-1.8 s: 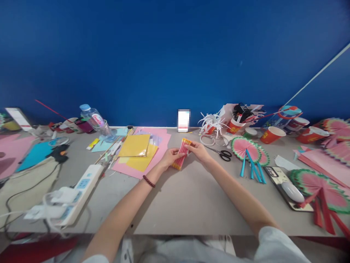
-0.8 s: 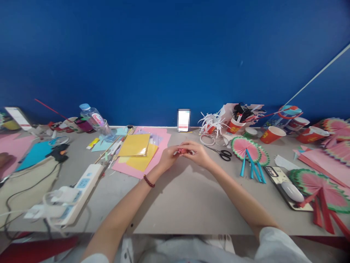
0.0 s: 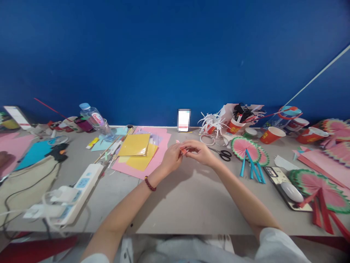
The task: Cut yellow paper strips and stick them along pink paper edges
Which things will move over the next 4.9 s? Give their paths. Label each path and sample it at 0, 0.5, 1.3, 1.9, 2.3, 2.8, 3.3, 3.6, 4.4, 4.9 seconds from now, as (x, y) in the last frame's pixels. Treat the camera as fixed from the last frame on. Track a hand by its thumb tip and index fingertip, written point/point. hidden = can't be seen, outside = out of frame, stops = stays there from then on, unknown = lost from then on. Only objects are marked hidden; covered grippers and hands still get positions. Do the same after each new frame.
pleated pink paper with yellow edges: (184, 151) (184, 152) (184, 151) (184, 151) (183, 150) (185, 150) (189, 145) stops
right hand: (185, 152)/(179, 148) (184, 153)/(183, 152) (185, 153)/(184, 153) (184, 153)/(184, 152) (186, 151)/(186, 152) (185, 153)/(183, 150) (196, 136)/(195, 137) (196, 137)/(196, 138) (201, 134)/(202, 135) (201, 135)/(202, 137)

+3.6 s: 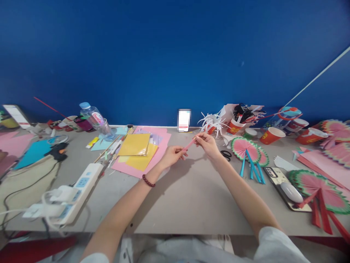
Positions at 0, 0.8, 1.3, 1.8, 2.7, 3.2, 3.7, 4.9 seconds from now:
pleated pink paper with yellow edges: (189, 144) (189, 142) (189, 142) (191, 150) (185, 150) (186, 149) (186, 151) (164, 132)
left hand: (188, 150)/(188, 152) (181, 147)/(181, 147) (180, 147)/(181, 149) (186, 154)/(187, 156) (188, 152)/(186, 149) (185, 149)/(185, 148) (188, 154)/(186, 151) (164, 129)/(164, 130)
right hand: (196, 137)/(196, 138) (202, 135)/(202, 136) (201, 135)/(202, 137) (200, 136)/(197, 136) (193, 138)/(187, 140) (196, 136)/(189, 140) (188, 143)/(186, 144) (184, 148)/(183, 149)

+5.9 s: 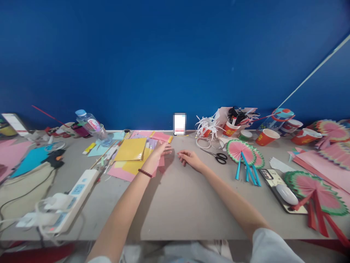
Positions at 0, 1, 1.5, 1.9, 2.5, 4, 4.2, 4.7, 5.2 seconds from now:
pink paper sheet: (161, 161) (161, 161) (154, 159) (154, 158) (180, 163) (186, 168) (181, 169) (166, 152) (160, 146)
yellow paper sheet: (133, 165) (141, 165) (135, 159) (135, 158) (136, 156) (131, 158) (130, 158) (134, 158) (125, 161)
right hand: (179, 154)/(178, 155) (171, 164)/(166, 164) (161, 167)/(158, 160) (163, 167)/(161, 163) (201, 186)/(196, 175) (166, 204)/(164, 192) (175, 189)/(172, 177) (183, 199)/(174, 196) (178, 159)/(174, 152)

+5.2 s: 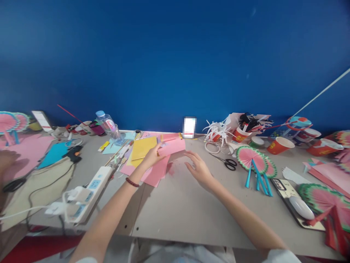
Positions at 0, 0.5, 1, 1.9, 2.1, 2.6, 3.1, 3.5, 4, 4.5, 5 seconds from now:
pink paper sheet: (172, 148) (189, 166) (192, 170) (186, 177) stops
black scissors: (226, 162) (226, 162) (225, 164) (194, 166) (194, 166) (197, 168) (195, 167) (197, 165) (200, 164) (195, 168) (192, 170)
yellow paper sheet: (138, 162) (138, 162) (138, 162) (149, 159) (149, 159) (188, 167) (177, 159) (187, 160) (183, 158) (176, 150) (170, 147)
left hand: (167, 155)/(164, 147) (189, 190)/(191, 178) (188, 188)/(192, 185) (148, 165)/(148, 165) (148, 163)/(150, 165) (169, 159)/(169, 162) (180, 162)/(178, 160) (182, 168)/(181, 159) (181, 165)/(178, 158) (173, 158)/(172, 153) (170, 156)/(167, 149)
right hand: (187, 162)/(183, 154) (212, 168)/(209, 163) (224, 166)/(222, 161) (195, 171)/(194, 166) (197, 170)/(194, 165) (199, 170)/(196, 167) (199, 170)/(198, 170) (197, 166)/(198, 168) (195, 165)/(198, 166) (192, 169)/(194, 173) (188, 173)/(192, 176)

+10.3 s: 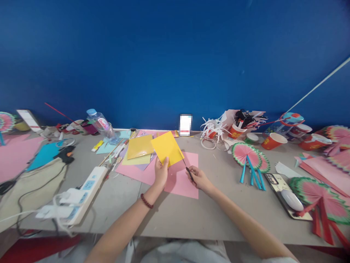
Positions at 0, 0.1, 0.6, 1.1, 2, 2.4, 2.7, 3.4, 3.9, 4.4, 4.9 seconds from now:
yellow paper sheet: (167, 149) (167, 149) (167, 149) (167, 149) (171, 151) (172, 151) (172, 152) (172, 154) (169, 155) stops

